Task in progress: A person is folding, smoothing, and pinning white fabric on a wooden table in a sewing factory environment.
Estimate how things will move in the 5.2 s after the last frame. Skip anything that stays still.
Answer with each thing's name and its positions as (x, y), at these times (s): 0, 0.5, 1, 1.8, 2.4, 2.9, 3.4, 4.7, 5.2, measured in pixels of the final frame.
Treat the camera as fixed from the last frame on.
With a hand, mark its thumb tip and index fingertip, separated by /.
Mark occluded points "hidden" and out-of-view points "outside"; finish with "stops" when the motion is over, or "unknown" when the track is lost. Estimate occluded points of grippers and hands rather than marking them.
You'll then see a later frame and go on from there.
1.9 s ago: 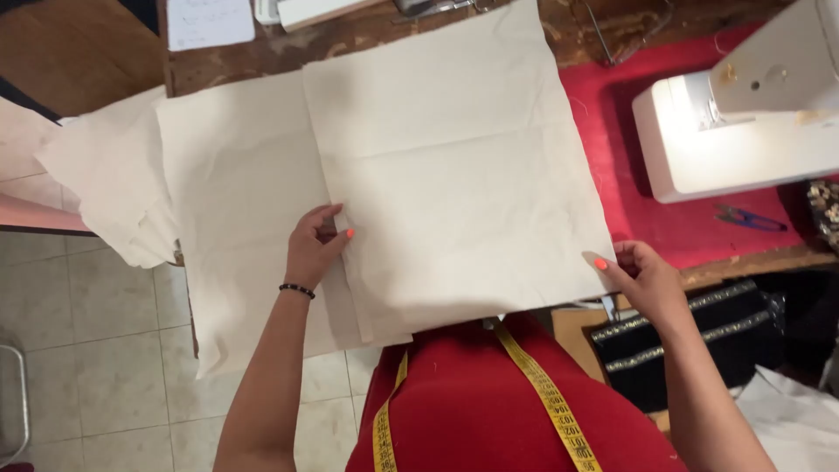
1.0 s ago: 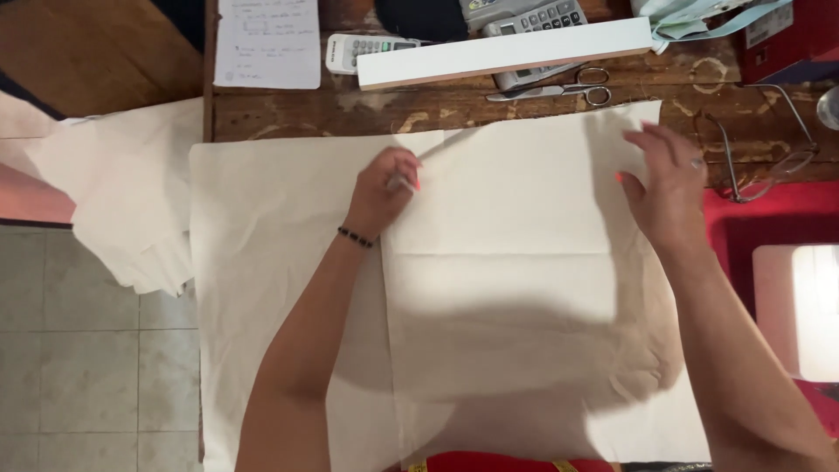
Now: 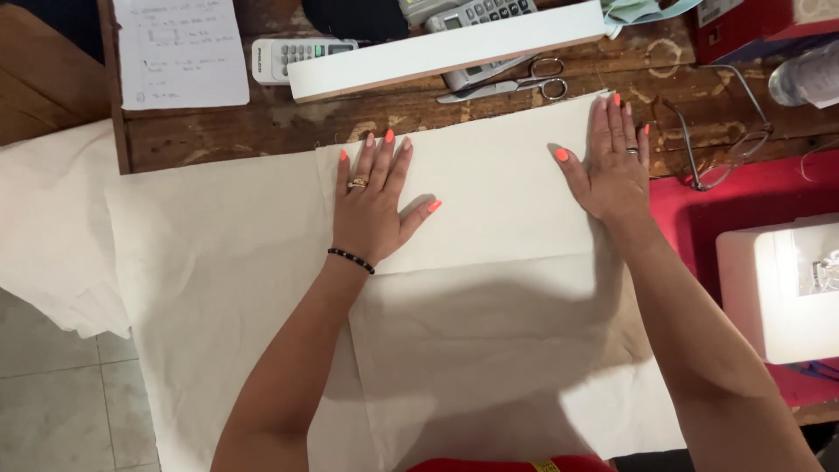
white hemmed fabric panel: (496, 299) (502, 295) (493, 290) (522, 283) (517, 278) (489, 287) (480, 281) (494, 287) (494, 287)
sewing pin: hidden hidden hidden hidden hidden (593, 134) (574, 133) hidden (568, 128)
left hand: (434, 206)/(407, 144) (508, 161)/(491, 117) (549, 141)/(520, 125) (561, 148)/(533, 136) (555, 133)/(535, 90) (552, 130)/(530, 111) (558, 124)/(532, 111) (549, 119)/(577, 80) (519, 190)/(509, 134)
right hand: (554, 154)/(598, 104) (562, 153)/(606, 105) (572, 153)/(633, 107) outside outside (614, 133)/(606, 139) (588, 141)/(590, 148) (592, 166)/(599, 150) (553, 155)/(595, 108)

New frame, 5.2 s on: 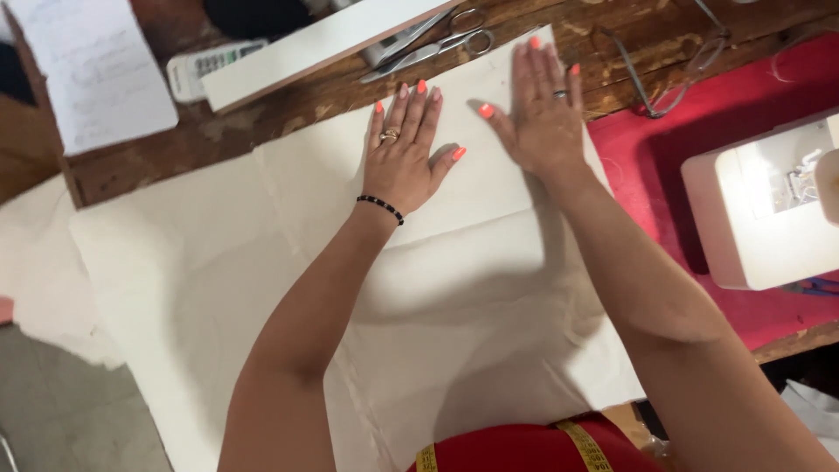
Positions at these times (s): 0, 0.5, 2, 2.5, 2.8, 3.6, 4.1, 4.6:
white hemmed fabric panel: (452, 256) (452, 256) (452, 256) (466, 264) (451, 258) (493, 275) (483, 300) (483, 300)
left hand: (459, 151)/(436, 95) (333, 190)/(279, 149) (477, 458)/(451, 420) (609, 376)/(578, 333) (582, 334)/(564, 320) (601, 361)/(588, 323) (653, 375)/(653, 317) (658, 406)/(646, 332)
right hand: (484, 107)/(522, 46) (477, 100)/(532, 38) (768, 379)/(767, 364) (637, 387)/(654, 363) (608, 417)/(598, 403) (673, 403)/(692, 359) outside outside

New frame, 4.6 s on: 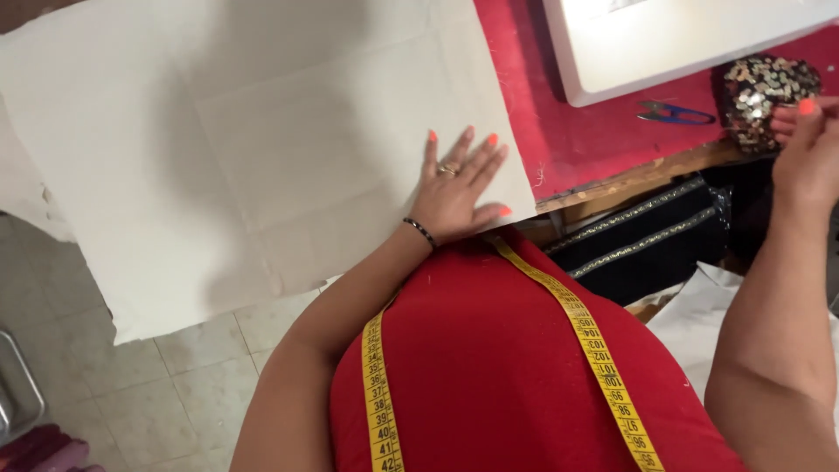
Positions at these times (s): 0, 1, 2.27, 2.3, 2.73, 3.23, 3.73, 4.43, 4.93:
white hemmed fabric panel: (354, 98) (354, 98) (354, 98) (354, 98) (354, 98) (354, 98) (354, 98) (354, 98) (374, 132)
white fabric panel: (125, 164) (125, 164) (139, 201) (139, 202) (146, 197) (39, 238) (83, 208) (151, 161) (151, 161)
left hand: (506, 212)/(504, 148) (344, 285)/(331, 260) (269, 293)/(257, 300) (266, 293)/(255, 305) (232, 275)/(230, 285) outside unknown
right hand: (818, 101)/(803, 101) (444, 148)/(448, 150) (439, 153)/(447, 155) (439, 153)/(447, 156) (441, 140)/(446, 145) (450, 130)/(462, 136) (445, 128)/(455, 133) (468, 180)/(474, 188) (345, 229)/(347, 226)

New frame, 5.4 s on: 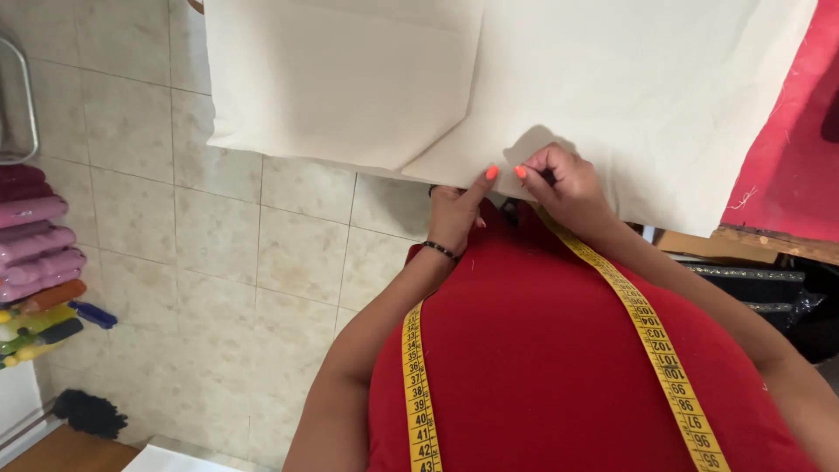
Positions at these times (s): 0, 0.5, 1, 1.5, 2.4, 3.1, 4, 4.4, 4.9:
white hemmed fabric panel: (629, 59) (631, 3) outside (636, 12) (648, 17) (685, 2) outside (638, 28) (650, 27)
left hand: (490, 180)/(483, 181) (491, 185)/(480, 183) (487, 183)/(486, 181) (482, 183)/(481, 196) (524, 176)/(527, 199) (672, 212)/(637, 256) (696, 206)/(667, 209) (700, 211)/(676, 214) (682, 239)/(683, 248)
right hand: (519, 171)/(528, 172) (518, 173)/(516, 171) (523, 181)/(521, 179) (518, 184)/(519, 161) (700, 206)/(706, 207) outside outside outside (764, 218)/(749, 200)

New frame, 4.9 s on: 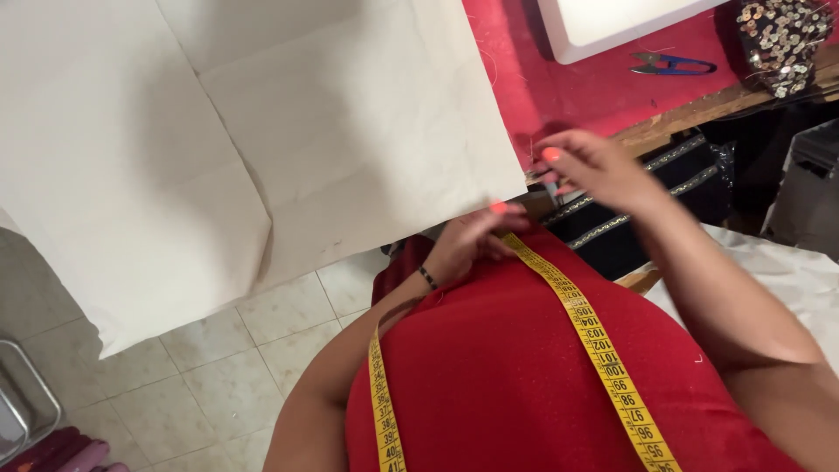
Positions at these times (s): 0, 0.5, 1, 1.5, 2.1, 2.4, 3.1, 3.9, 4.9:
white hemmed fabric panel: (347, 79) (356, 78) (360, 82) (356, 98) (356, 116) (358, 115) (352, 92) (348, 88) (320, 68)
left hand: (502, 210)/(520, 211) (491, 193)/(490, 184) (484, 186)/(482, 181) (458, 170)/(461, 166) (434, 166)/(440, 165) (443, 169)/(450, 167) (507, 181)/(507, 132) (490, 147)/(473, 99) (497, 171)/(446, 97)
right hand: (560, 149)/(545, 139) (529, 188)/(517, 175) (510, 197)/(508, 185) (492, 209)/(496, 199) (488, 203)/(490, 198) (493, 209)/(492, 201) (540, 194)/(534, 192) (516, 177)/(528, 206) (355, 67)/(343, 2)

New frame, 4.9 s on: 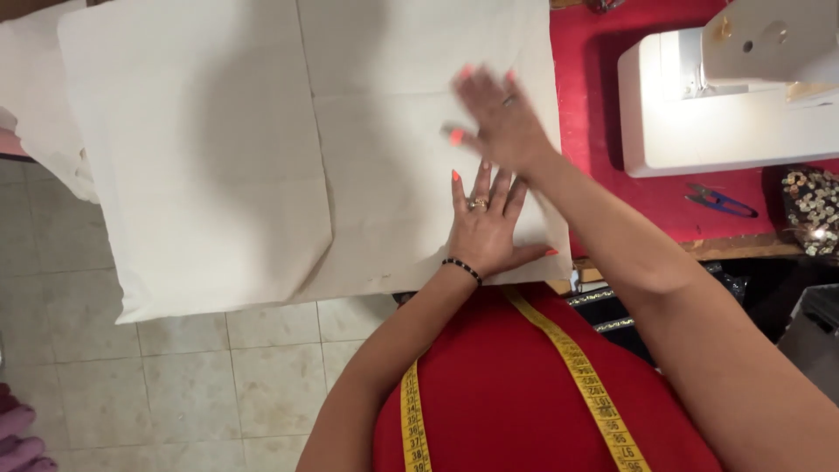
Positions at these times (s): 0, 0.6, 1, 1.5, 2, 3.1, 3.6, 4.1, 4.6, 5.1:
white hemmed fabric panel: (433, 118) (433, 118) (433, 118) (433, 118) (433, 118) (462, 139) (458, 138) (453, 139) stops
left hand: (553, 251)/(524, 176) (554, 250)/(518, 171) (466, 195)/(446, 144) (397, 176)/(380, 140) (424, 180)/(392, 132) (513, 245)/(509, 231) (510, 241)/(514, 219) (515, 227)/(513, 222) (522, 233)/(531, 188) (538, 288)/(544, 264)
right hand: (455, 131)/(460, 78) (485, 156)/(490, 107) (516, 264)/(532, 208) (350, 200)/(363, 143) (455, 216)/(464, 161) (543, 223)/(545, 207) (546, 213)/(546, 188) (539, 217)/(542, 206) (547, 213)/(551, 215) (589, 251)/(582, 242)

